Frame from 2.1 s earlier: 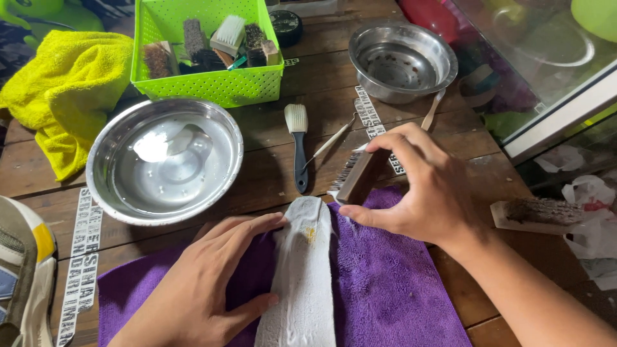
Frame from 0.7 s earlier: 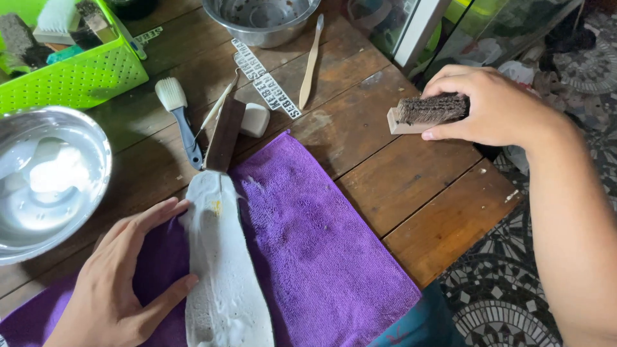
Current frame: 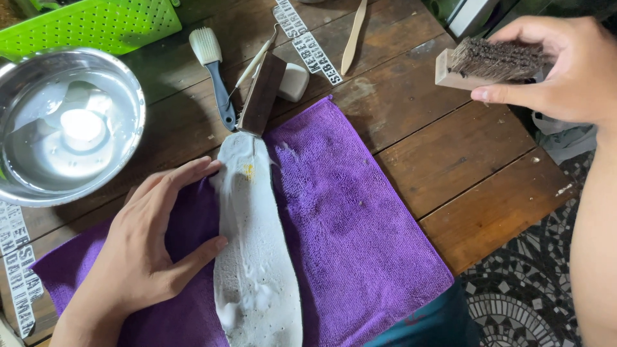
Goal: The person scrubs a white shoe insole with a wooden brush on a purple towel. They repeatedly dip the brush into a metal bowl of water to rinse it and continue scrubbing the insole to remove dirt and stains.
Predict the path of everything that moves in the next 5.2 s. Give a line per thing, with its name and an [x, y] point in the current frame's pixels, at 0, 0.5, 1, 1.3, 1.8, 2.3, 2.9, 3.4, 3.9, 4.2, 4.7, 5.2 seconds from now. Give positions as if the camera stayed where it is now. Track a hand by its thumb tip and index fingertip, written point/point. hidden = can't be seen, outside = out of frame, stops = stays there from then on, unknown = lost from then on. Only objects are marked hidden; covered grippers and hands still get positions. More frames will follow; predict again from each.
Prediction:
light wooden scrub brush with brown bristles: [492, 66] [397, 35] [67, 21] [22, 101] [35, 127] [53, 139] [48, 141] [43, 127] [21, 131] [45, 111] [111, 98] [143, 92]
left hand: [226, 242]/[210, 166] [224, 241]/[210, 168] [205, 252]/[185, 172] [209, 256]/[192, 177] [211, 255]/[194, 175] [211, 253]/[190, 172] [212, 253]/[192, 173] [212, 254]/[190, 174] [215, 252]/[192, 176] [211, 253]/[193, 178] [212, 253]/[191, 176] [214, 250]/[194, 175]
right hand: [475, 97]/[488, 52] [398, 73]/[396, 12] [134, 14]/outside [50, 101]/[53, 81] [83, 138]/[54, 114] [101, 143]/[78, 129] [97, 138]/[89, 129] [82, 133]/[62, 110] [73, 132]/[48, 110] [104, 109]/[79, 75] [147, 100]/[120, 65] [220, 95]/[179, 54]

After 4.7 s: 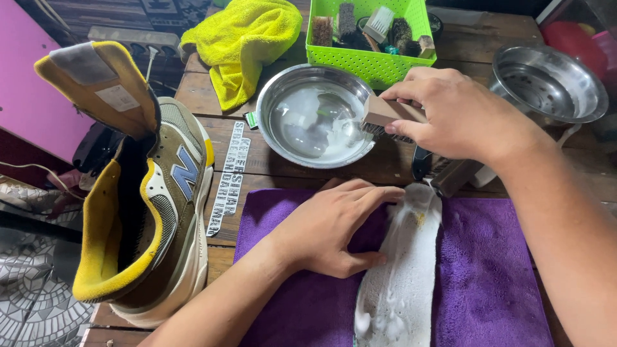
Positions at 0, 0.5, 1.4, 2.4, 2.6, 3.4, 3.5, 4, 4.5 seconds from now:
light wooden scrub brush with brown bristles: [391, 120] [452, 133] [443, 303] [434, 344] outside [433, 312] outside outside outside
left hand: [379, 263]/[404, 198] [380, 261]/[404, 198] [380, 262]/[403, 201] [382, 264]/[401, 231] stops
right hand: [390, 130]/[382, 99] [460, 157]/[454, 118] [429, 338]/[435, 295] outside/[419, 344] outside/[444, 330] outside/[424, 311] outside/[446, 298] outside outside/[427, 341]

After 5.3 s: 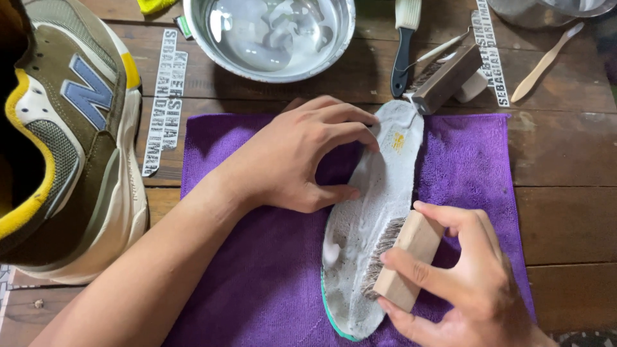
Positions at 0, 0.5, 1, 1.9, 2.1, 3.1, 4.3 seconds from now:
light wooden scrub brush with brown bristles: [403, 259] [376, 293] [363, 264] [353, 254] [333, 293] [364, 268] [382, 249]
left hand: [351, 198]/[376, 153] [350, 196]/[375, 152] [349, 196]/[375, 153] [349, 187]/[374, 152] [349, 189]/[373, 150] [351, 187]/[375, 151] [354, 182]/[376, 152]
right hand: [379, 294]/[387, 258] [362, 327]/[377, 248] [362, 322]/[343, 282] [363, 298]/[334, 265] [340, 289]/[308, 281] [357, 284]/[339, 281] [366, 281]/[350, 251]

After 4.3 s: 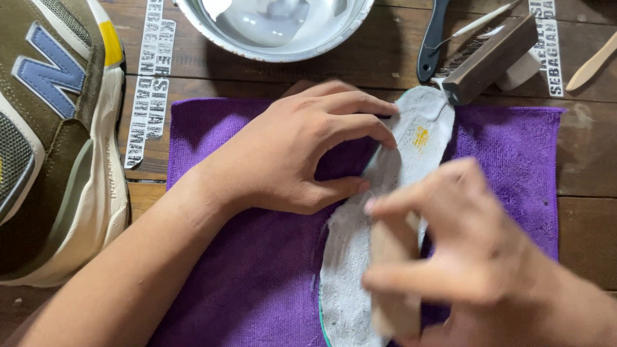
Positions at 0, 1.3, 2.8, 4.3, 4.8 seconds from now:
light wooden scrub brush with brown bristles: [393, 270] [371, 256] [364, 259] [362, 291] [350, 312]
left hand: [366, 188]/[395, 154] [364, 192]/[397, 153] [351, 176]/[405, 120] [348, 168]/[399, 111] [358, 186]/[402, 114]
right hand: [372, 304]/[356, 269] [359, 302]/[345, 264] [333, 298]/[357, 215] [358, 333]/[344, 256] [373, 319]/[337, 296]

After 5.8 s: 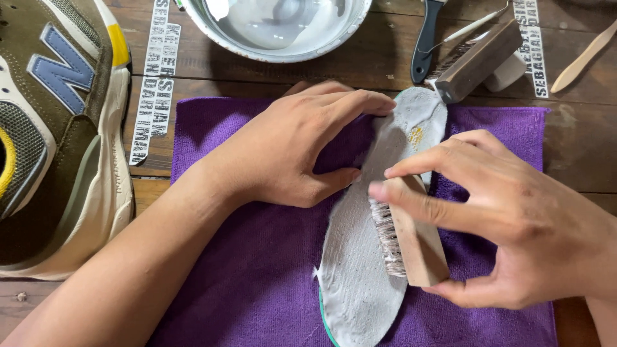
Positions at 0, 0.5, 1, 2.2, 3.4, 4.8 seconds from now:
light wooden scrub brush with brown bristles: [410, 230] [412, 231] [406, 219] [375, 267] [376, 267] [365, 263]
left hand: [352, 175]/[391, 114] [352, 177]/[391, 111] [352, 176]/[392, 110] [347, 173]/[390, 108] [350, 175]/[393, 120] [346, 176]/[394, 127]
right hand: [420, 277]/[377, 193] [402, 278]/[403, 169] [397, 305]/[386, 146] [386, 318]/[353, 219] [386, 284]/[354, 229] [353, 328]/[347, 220]

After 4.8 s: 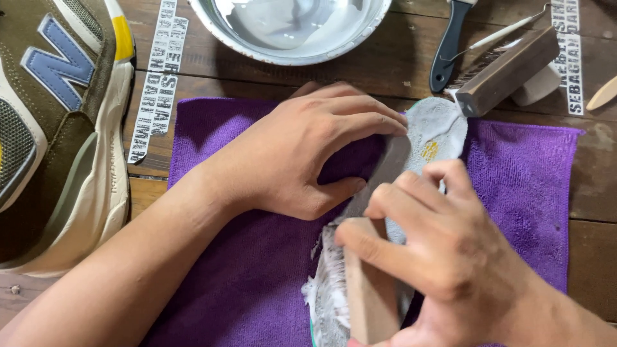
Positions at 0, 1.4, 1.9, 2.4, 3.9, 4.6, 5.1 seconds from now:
light wooden scrub brush with brown bristles: [364, 285] outside [415, 292] [356, 344] [343, 328] [450, 194] [406, 304]
right hand: outside/[349, 235] [401, 317]/[396, 319] [374, 329]/[419, 241] [360, 308]/[348, 336] [334, 313]/[341, 325] [416, 240]/[462, 158] outside/[402, 257]

